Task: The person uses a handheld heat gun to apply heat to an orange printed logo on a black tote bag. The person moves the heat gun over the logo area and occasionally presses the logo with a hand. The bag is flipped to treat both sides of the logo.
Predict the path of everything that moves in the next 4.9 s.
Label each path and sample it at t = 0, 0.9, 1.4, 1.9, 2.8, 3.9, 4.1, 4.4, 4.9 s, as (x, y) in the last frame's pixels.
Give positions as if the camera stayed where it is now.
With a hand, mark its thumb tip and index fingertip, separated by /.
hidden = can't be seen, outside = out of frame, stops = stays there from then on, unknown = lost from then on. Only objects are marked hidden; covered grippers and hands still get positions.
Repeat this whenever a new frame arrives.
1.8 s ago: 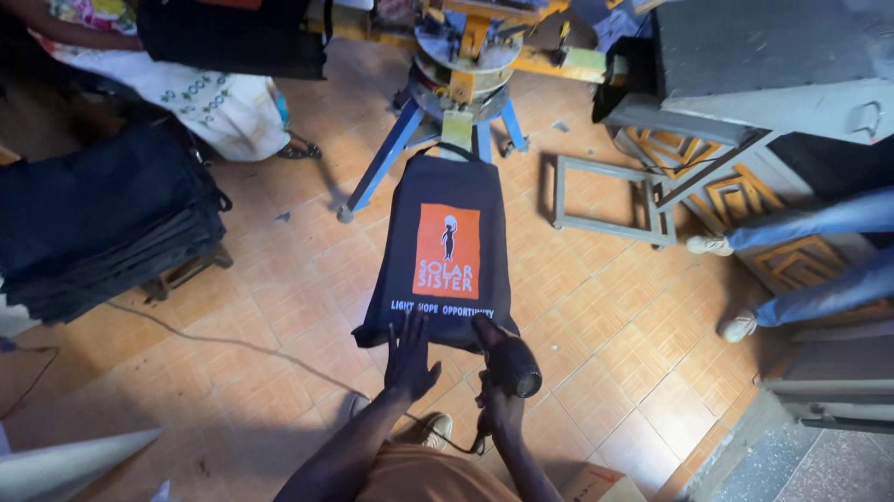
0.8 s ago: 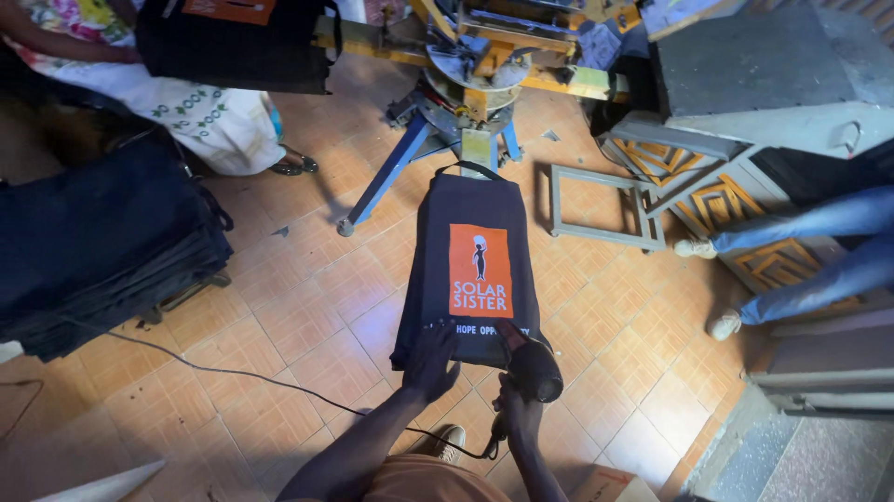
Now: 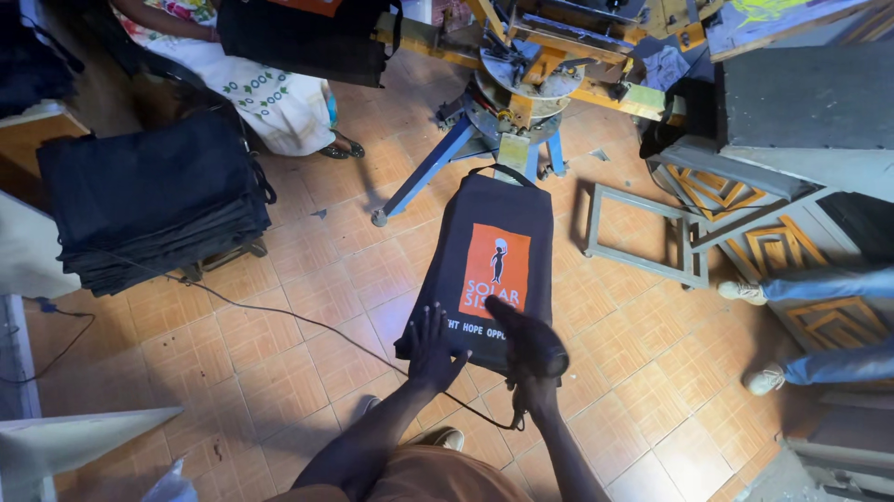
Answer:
black heat gun: (531, 344) (545, 380) (537, 371) (521, 365) (507, 361) (579, 390) (568, 378) (557, 378) (566, 389)
black tote bag with orange logo: (492, 269) (492, 269) (492, 269) (492, 269) (343, 198) (314, 72) stops
black tote bag with orange logo: hidden hidden hidden hidden (695, 215) (543, 285) (522, 283) (505, 274) (505, 274)
left hand: (470, 350)/(444, 311) (491, 361)/(470, 320) (475, 357)/(452, 320) (471, 382)/(465, 333) (335, 288)/(298, 262) (522, 380)/(510, 333) (507, 389)/(497, 336) (496, 384)/(486, 333) (519, 402)/(521, 352)
right hand: (511, 356)/(512, 380) (518, 395)/(517, 394) (508, 386)/(508, 388) (492, 378)/(496, 379) (476, 373)/(477, 379) (539, 397)/(545, 401) (538, 388)/(542, 392) (530, 391)/(532, 396) (545, 403)/(538, 406)

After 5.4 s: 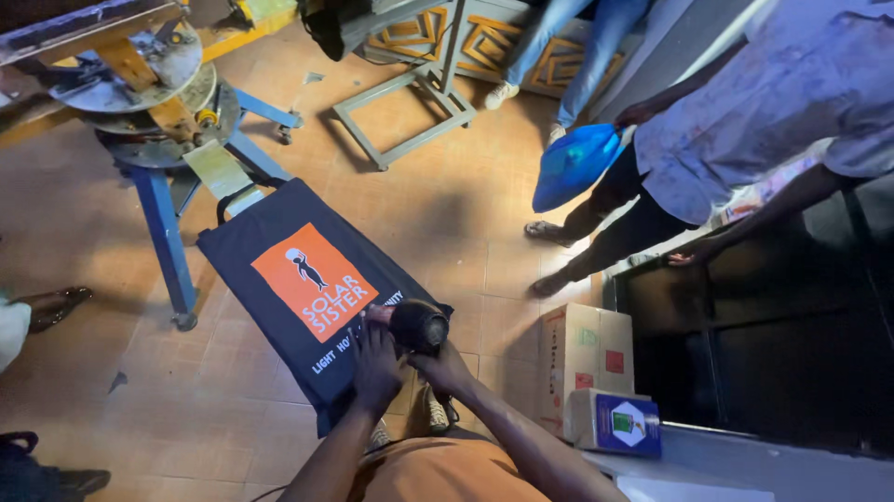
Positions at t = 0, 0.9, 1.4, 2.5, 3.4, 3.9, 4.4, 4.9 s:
black heat gun: (416, 326) (408, 324) (373, 325) (388, 310) (396, 313) (383, 302) (374, 300) (338, 270)
left hand: (408, 361)/(387, 325) (396, 355)/(366, 317) (383, 366)/(351, 332) (385, 389)/(354, 342) (364, 337)/(317, 318) (350, 308)/(315, 277) (384, 377)/(356, 333) (378, 370)/(342, 334)
right hand: (406, 359)/(416, 365) (403, 355)/(405, 350) (367, 355)/(369, 343) (378, 340)/(380, 334) (398, 344)/(399, 335) (369, 332)/(386, 311) (365, 327)/(373, 320) (329, 293)/(346, 271)

